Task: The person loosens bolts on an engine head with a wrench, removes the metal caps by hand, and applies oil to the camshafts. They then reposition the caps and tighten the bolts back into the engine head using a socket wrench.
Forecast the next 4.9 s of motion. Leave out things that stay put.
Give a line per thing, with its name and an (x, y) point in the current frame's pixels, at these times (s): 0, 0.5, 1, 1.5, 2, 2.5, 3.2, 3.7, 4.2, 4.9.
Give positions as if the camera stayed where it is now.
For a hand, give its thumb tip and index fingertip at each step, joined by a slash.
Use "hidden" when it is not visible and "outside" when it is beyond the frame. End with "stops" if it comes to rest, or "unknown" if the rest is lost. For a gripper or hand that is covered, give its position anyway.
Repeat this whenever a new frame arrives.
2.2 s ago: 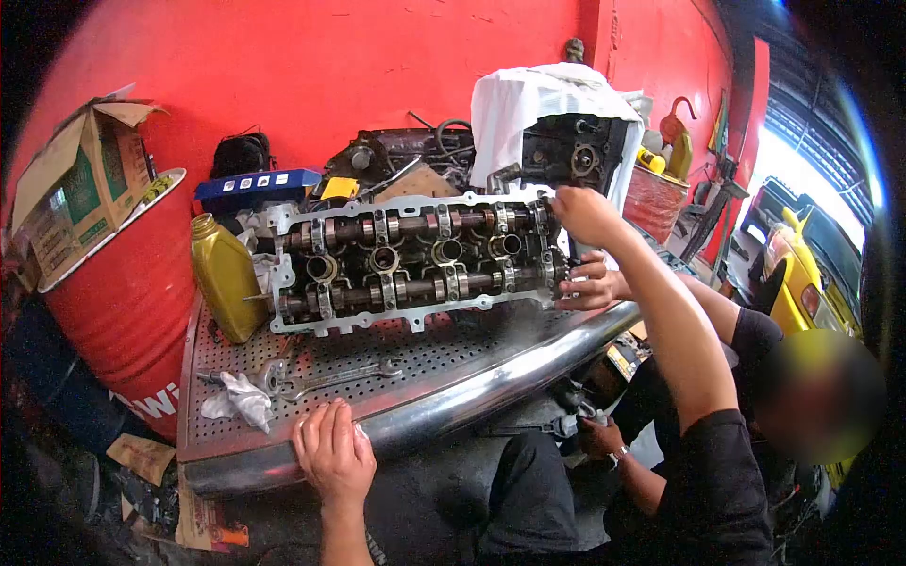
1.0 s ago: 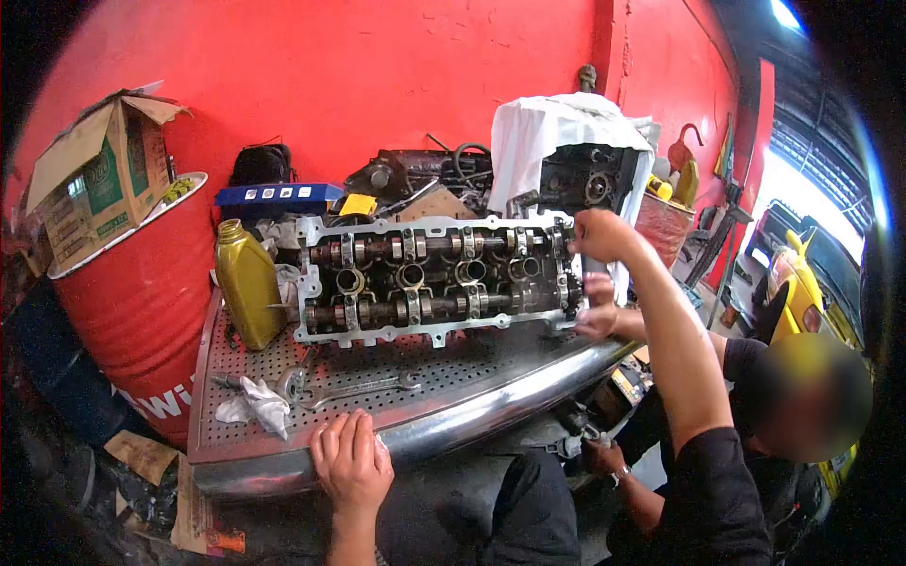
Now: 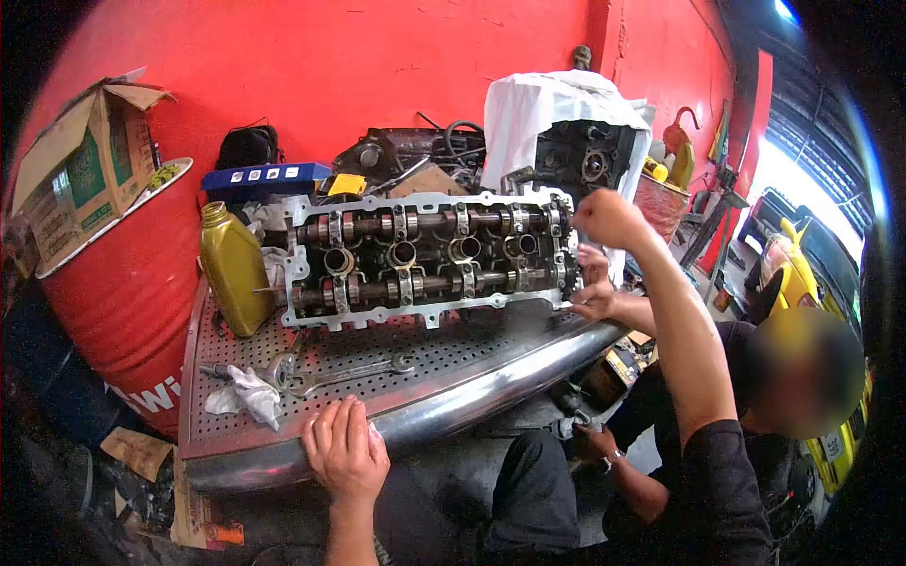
right hand: (571, 213)/(582, 214) (574, 211)/(581, 213) (574, 215)/(581, 218) (569, 210)/(577, 211) (556, 191)/(567, 194) (559, 197)/(566, 197) (567, 200)/(572, 195) (583, 212)/(580, 208) (561, 194)/(571, 201) (573, 205)/(582, 214)

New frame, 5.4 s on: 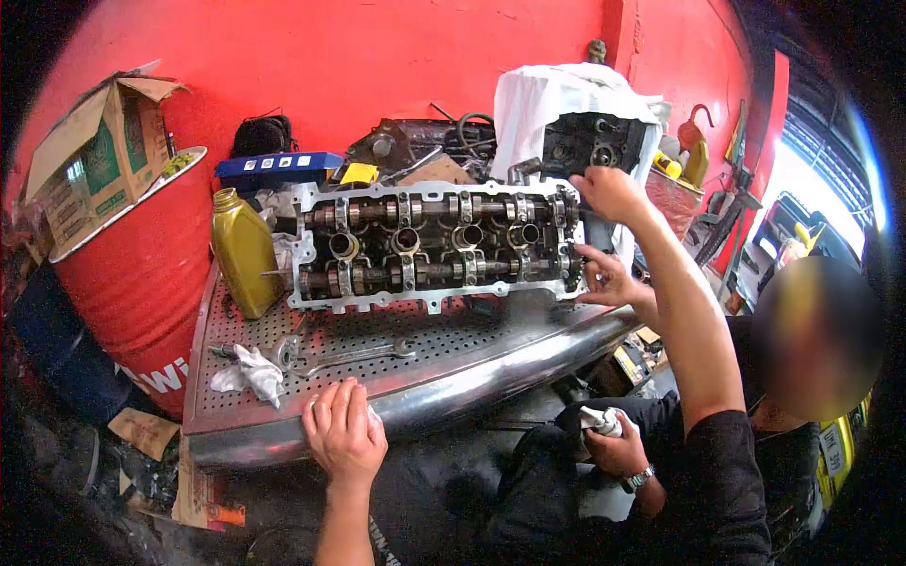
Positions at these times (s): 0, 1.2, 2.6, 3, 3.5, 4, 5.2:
crumpled white rag: (251, 375) (251, 375) (251, 375) (251, 375) (251, 375) (251, 375) (213, 394)
left hand: (364, 413)/(358, 388) (364, 412)/(357, 389) (366, 413)/(357, 389) (366, 414)/(358, 389) (366, 414)/(358, 389) (303, 383)/(285, 355) (219, 399)/(183, 376)
right hand: (576, 185)/(586, 194) (574, 195)/(582, 201) (577, 205)/(590, 212) (580, 204)/(589, 214) (576, 200)/(585, 209) (569, 183)/(577, 182) (231, 369)/(239, 358)

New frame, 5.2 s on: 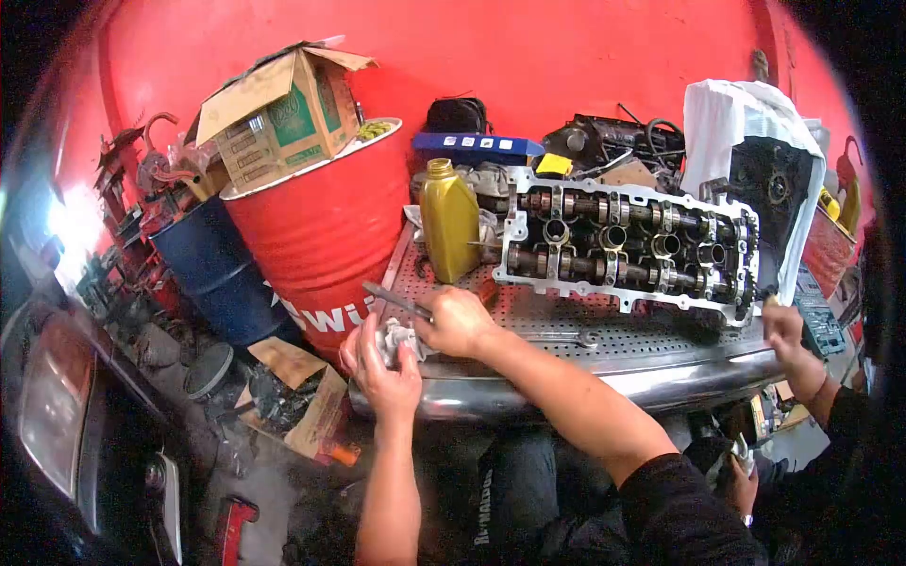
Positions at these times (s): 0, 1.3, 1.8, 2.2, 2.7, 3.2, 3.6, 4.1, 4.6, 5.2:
ratchet wrench with red handle: hidden (469, 433) (478, 397) (465, 372) (486, 387) (526, 389) (532, 377) (516, 388) (477, 350) (497, 214)
metal socket extension bar: (413, 307) (509, 341) (513, 307) (513, 301) (515, 311) (536, 291) (540, 304) (532, 317) (516, 324) (547, 219)
left hand: (402, 347)/(373, 318) (439, 408)/(444, 383) (451, 363)/(441, 330) (444, 341)/(446, 321) (492, 365)/(477, 323) (524, 348)/(497, 310) (510, 364)/(492, 323) (478, 375)/(474, 341) (491, 360)/(497, 308) (516, 224)/(513, 195)
right hand: (421, 323)/(430, 315) (461, 352)/(474, 357) (468, 299)/(481, 321) (477, 274)/(478, 299) (473, 301)/(484, 328) (498, 305)/(508, 310) (518, 277)/(520, 306) (504, 294)/(510, 320) (484, 312)/(483, 328) (534, 185)/(521, 200)

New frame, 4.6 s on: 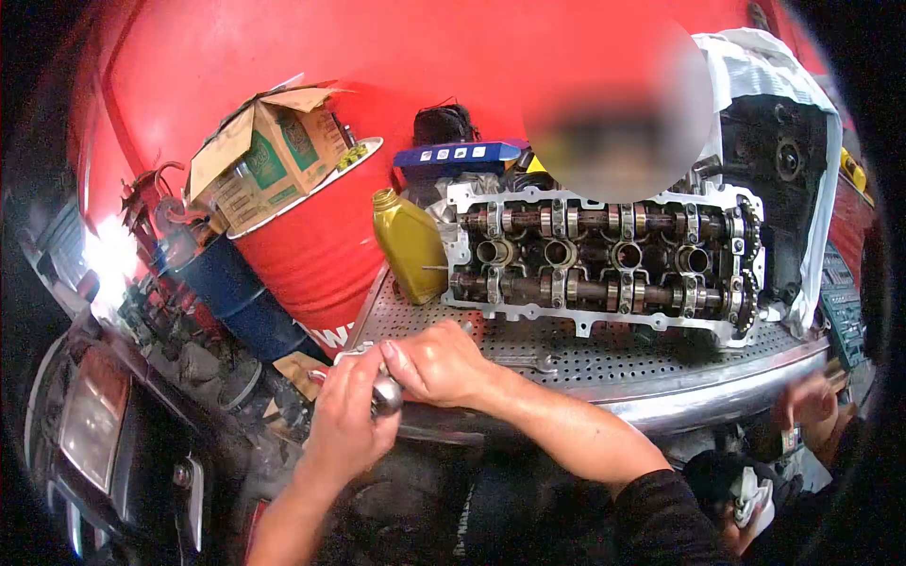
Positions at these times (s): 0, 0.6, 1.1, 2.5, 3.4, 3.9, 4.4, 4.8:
ratchet wrench with red handle: (368, 389) (383, 259) (376, 203) (408, 191) (362, 324) (386, 360) (402, 353) (392, 358)
metal socket extension bar: (429, 359) (452, 251) (465, 236) (472, 213) (429, 240) (428, 236) (450, 191) (387, 269)
left hand: (393, 396)/(381, 352) (411, 264)/(399, 236) (422, 226)/(424, 209) (409, 192)/(418, 174) (376, 284)/(353, 280) (418, 361)/(407, 338) (427, 363)/(421, 336) (429, 360)/(417, 330)
right hand: (382, 353)/(396, 363) (412, 224)/(414, 238) (437, 198)/(435, 216) (436, 199)/(445, 189) (398, 254)/(403, 245) (389, 242)/(392, 237) (393, 189)/(431, 193) (329, 264)/(375, 262)

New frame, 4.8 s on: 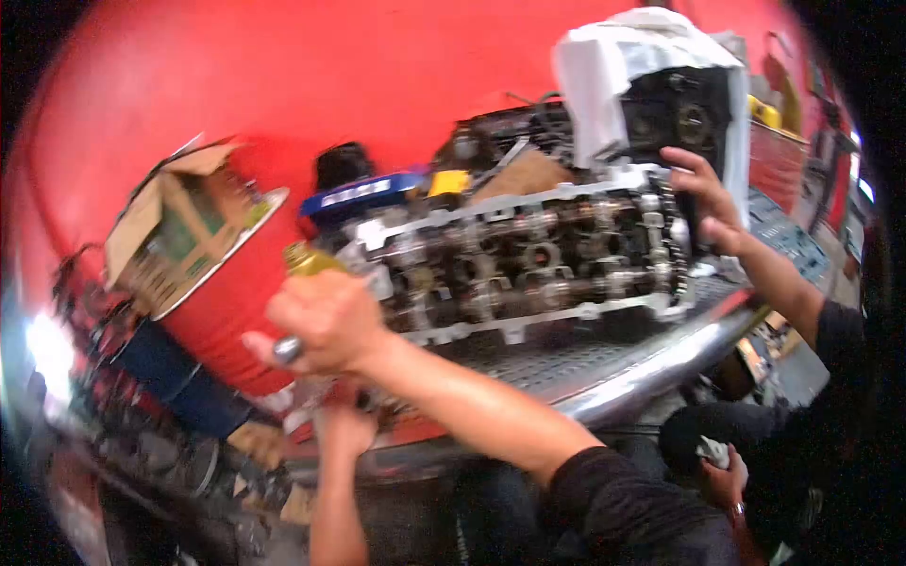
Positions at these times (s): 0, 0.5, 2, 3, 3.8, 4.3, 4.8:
ratchet wrench with red handle: (340, 410) (335, 412) (323, 417) (336, 410) (332, 349) (326, 334) (336, 346)
metal socket extension bar: (311, 328) (343, 266) (405, 468) (374, 327) (379, 318) (375, 319) (377, 326)
left hand: (376, 404)/(357, 377) (375, 403)/(361, 380) (383, 401)/(357, 382) (375, 397)/(352, 382) (367, 347)/(343, 315) (354, 351)/(338, 303) (386, 365)/(341, 315)
right hand: (255, 335)/(298, 323) (289, 261)/(333, 259) (373, 461)/(396, 468) (331, 296)/(365, 314) (336, 308)/(348, 310) (336, 325)/(349, 308) (344, 326)/(355, 315)

